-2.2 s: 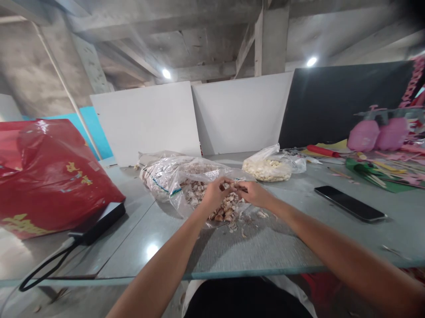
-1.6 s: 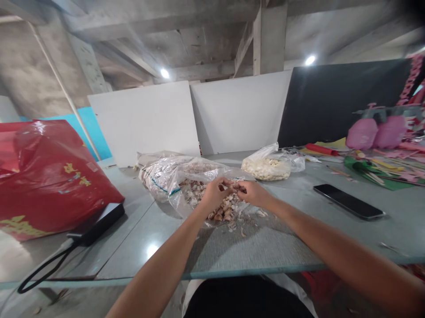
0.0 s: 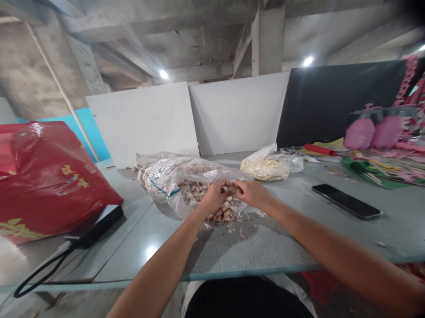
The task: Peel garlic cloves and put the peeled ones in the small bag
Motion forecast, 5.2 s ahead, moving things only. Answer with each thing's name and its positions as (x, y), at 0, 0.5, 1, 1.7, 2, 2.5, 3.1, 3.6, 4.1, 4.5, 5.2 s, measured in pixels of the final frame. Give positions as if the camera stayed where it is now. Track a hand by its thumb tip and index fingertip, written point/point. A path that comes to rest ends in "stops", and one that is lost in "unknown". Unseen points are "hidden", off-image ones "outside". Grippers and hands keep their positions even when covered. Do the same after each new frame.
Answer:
right hand: (237, 192)/(236, 190) (241, 187)/(239, 188) (235, 189)/(234, 189) (237, 191)/(238, 194) (239, 190)/(239, 192) (244, 184)/(243, 186) (236, 189)/(239, 198) (241, 191)/(241, 195) (243, 185)/(243, 188) (245, 181)/(245, 184) (237, 182)/(232, 180)

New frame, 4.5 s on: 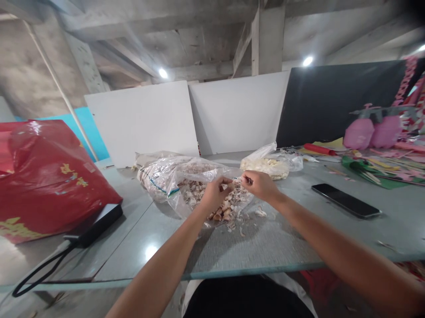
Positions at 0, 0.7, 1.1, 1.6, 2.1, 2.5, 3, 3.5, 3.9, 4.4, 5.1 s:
garlic clove: (234, 183) (231, 181) (233, 182) (233, 182) (230, 179) (232, 181) (232, 179) (233, 180) (234, 181) (227, 177) (229, 179)
left hand: (232, 188)/(232, 183) (235, 186)/(232, 182) (235, 188)/(233, 182) (233, 187)/(234, 182) (233, 180)/(231, 175) (236, 185)/(232, 180) (236, 185)/(232, 176) (235, 185)/(233, 176) (235, 186)/(233, 179) (229, 179)/(227, 171) (231, 180)/(229, 174)
right hand: (245, 180)/(246, 183) (237, 181)/(232, 179) (237, 184)/(231, 183) (239, 185)/(235, 187) (241, 179)/(237, 178) (237, 181)/(232, 182) (237, 182)/(232, 179) (238, 178)/(237, 181) (239, 180)/(237, 183) (239, 179)/(240, 182) (241, 182)/(241, 183)

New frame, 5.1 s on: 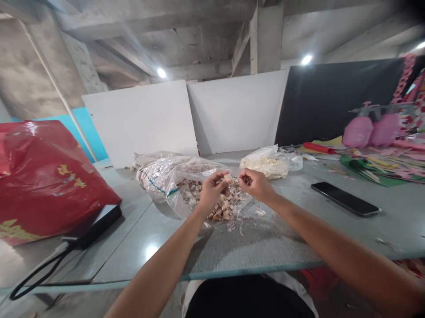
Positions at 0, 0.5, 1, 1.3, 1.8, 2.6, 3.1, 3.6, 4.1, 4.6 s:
left hand: (230, 180)/(229, 173) (233, 184)/(228, 179) (235, 187)/(230, 181) (234, 184)/(230, 179) (234, 185)/(229, 180) (236, 187)/(232, 181) (233, 184)/(232, 180) (232, 185)/(230, 184) (233, 187)/(230, 186) (232, 189)/(231, 188)
right hand: (241, 181)/(240, 183) (237, 182)/(234, 185) (238, 184)/(236, 186) (240, 181)/(238, 183) (238, 183)/(234, 185) (242, 180)/(239, 182) (242, 177)/(239, 176) (235, 182)/(230, 182) (236, 184)/(230, 184) (236, 185)/(232, 187)

